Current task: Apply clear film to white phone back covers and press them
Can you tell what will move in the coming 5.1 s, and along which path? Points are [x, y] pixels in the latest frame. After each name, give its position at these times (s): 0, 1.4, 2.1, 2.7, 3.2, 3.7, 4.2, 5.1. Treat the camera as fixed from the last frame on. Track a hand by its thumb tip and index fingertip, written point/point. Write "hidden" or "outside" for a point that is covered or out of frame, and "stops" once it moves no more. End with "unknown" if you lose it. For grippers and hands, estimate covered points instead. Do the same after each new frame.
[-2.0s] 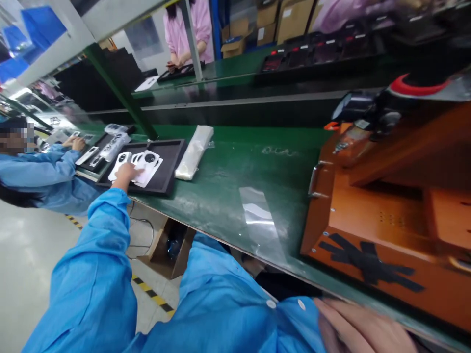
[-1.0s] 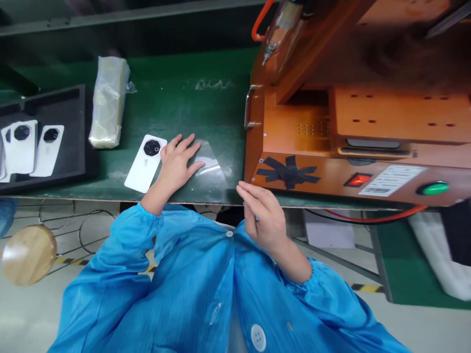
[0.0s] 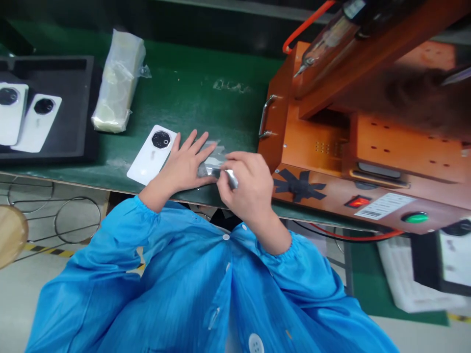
white phone back cover: [152, 155] [176, 179] [184, 181] [183, 180] [183, 180] [179, 179] [177, 180] [304, 214]
small clear film piece: hidden [194, 151] [179, 163] [179, 163] [179, 163] hidden hidden hidden
left hand: [213, 178]/[216, 145] [181, 198]/[176, 181] [187, 201]/[184, 184] [187, 202]/[184, 184] [187, 202]/[184, 183] [167, 198]/[171, 179] [157, 186]/[161, 176] [252, 143]/[246, 145]
right hand: [227, 167]/[219, 169] [191, 152]/[197, 161] [185, 160]/[188, 167] [187, 161]/[187, 166] [181, 160]/[188, 158] [173, 206]/[179, 186] [183, 203]/[177, 192] [343, 267]/[326, 255]

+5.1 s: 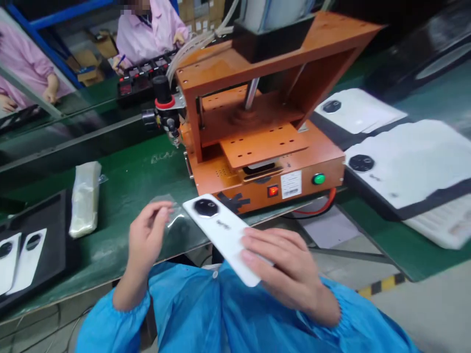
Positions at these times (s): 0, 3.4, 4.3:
white phone back cover: [224, 235] [252, 158] [257, 164]
white phone back cover: [259, 165] [236, 243] [239, 236]
left hand: [164, 210]/[169, 208] [228, 248]/[223, 260] [234, 237]/[232, 247]
right hand: [250, 267]/[235, 264] [247, 144]/[251, 130] [318, 202]/[315, 184]

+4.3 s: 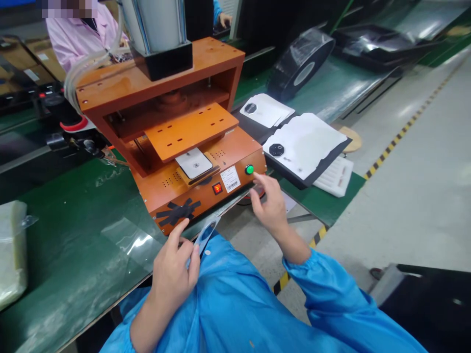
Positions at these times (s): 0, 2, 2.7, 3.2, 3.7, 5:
white phone back cover: hidden outside [80, 275] stops
left hand: [193, 246]/[194, 257] outside [81, 288]/[56, 280] [132, 240]/[123, 223] [139, 247]/[128, 233] unknown

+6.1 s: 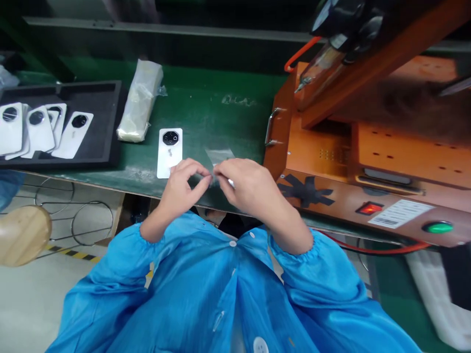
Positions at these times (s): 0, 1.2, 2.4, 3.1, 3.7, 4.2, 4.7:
white phone back cover: [387, 176] [387, 176] [387, 176] [387, 176] [387, 176] [424, 133] [328, 184]
white phone back cover: [170, 153] [192, 188] [191, 187] [192, 187] [195, 209] [425, 223] [393, 125]
clear film backing sheet: [220, 165] hidden hidden hidden [250, 162] stops
left hand: [207, 177]/[207, 175] [203, 214]/[201, 195] [203, 214]/[200, 195] [203, 214]/[199, 195] [205, 173]/[209, 174] outside [429, 171]/[396, 178]
right hand: [224, 173]/[218, 174] [191, 168]/[193, 175] [195, 169]/[194, 173] [199, 166]/[203, 161] [212, 222]/[205, 209] [460, 272]/[457, 250] [412, 168]/[393, 143]

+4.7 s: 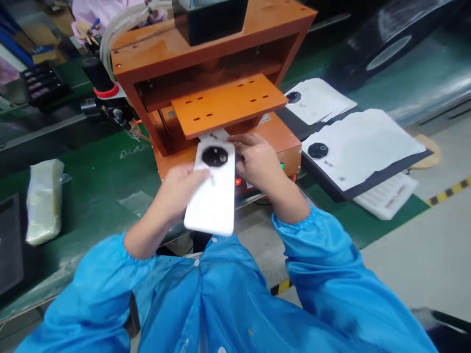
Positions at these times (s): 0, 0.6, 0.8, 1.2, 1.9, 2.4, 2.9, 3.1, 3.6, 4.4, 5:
white phone back cover: [211, 186] [191, 256] [187, 256] [189, 254] [197, 256] [195, 259] [193, 255] [196, 240] [218, 224] [257, 196] hidden
white phone back cover: [215, 135] [218, 151] [217, 151] [216, 150] [212, 149] [213, 153] [218, 152] [214, 148] [223, 167] stops
left hand: [214, 169]/[211, 177] [193, 243]/[193, 250] [189, 244]/[190, 251] [189, 242]/[189, 251] [195, 246]/[191, 256] [193, 248]/[190, 257] [190, 245]/[187, 254] [189, 242]/[187, 250] [193, 225]/[189, 237] [183, 244]/[189, 224] [137, 240]/[145, 238]
right hand: [235, 155]/[221, 145] [207, 139]/[203, 123] unknown

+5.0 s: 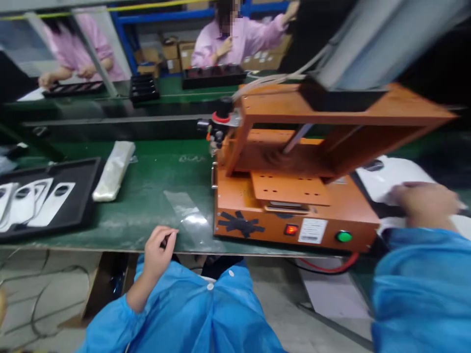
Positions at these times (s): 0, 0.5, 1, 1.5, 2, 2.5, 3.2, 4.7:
clear film backing sheet: [188, 215] [188, 215] [177, 224] [168, 220] [159, 247] [105, 287] hidden hidden
small clear film piece: hidden hidden hidden hidden hidden [173, 240] [148, 248] [165, 240]
left hand: [174, 232]/[177, 233] [169, 194]/[167, 188] [169, 216]/[170, 206] [164, 225]/[167, 222] [157, 242]/[164, 238] [100, 276]/[108, 269] [128, 259]/[142, 260] [44, 186]/[32, 180]

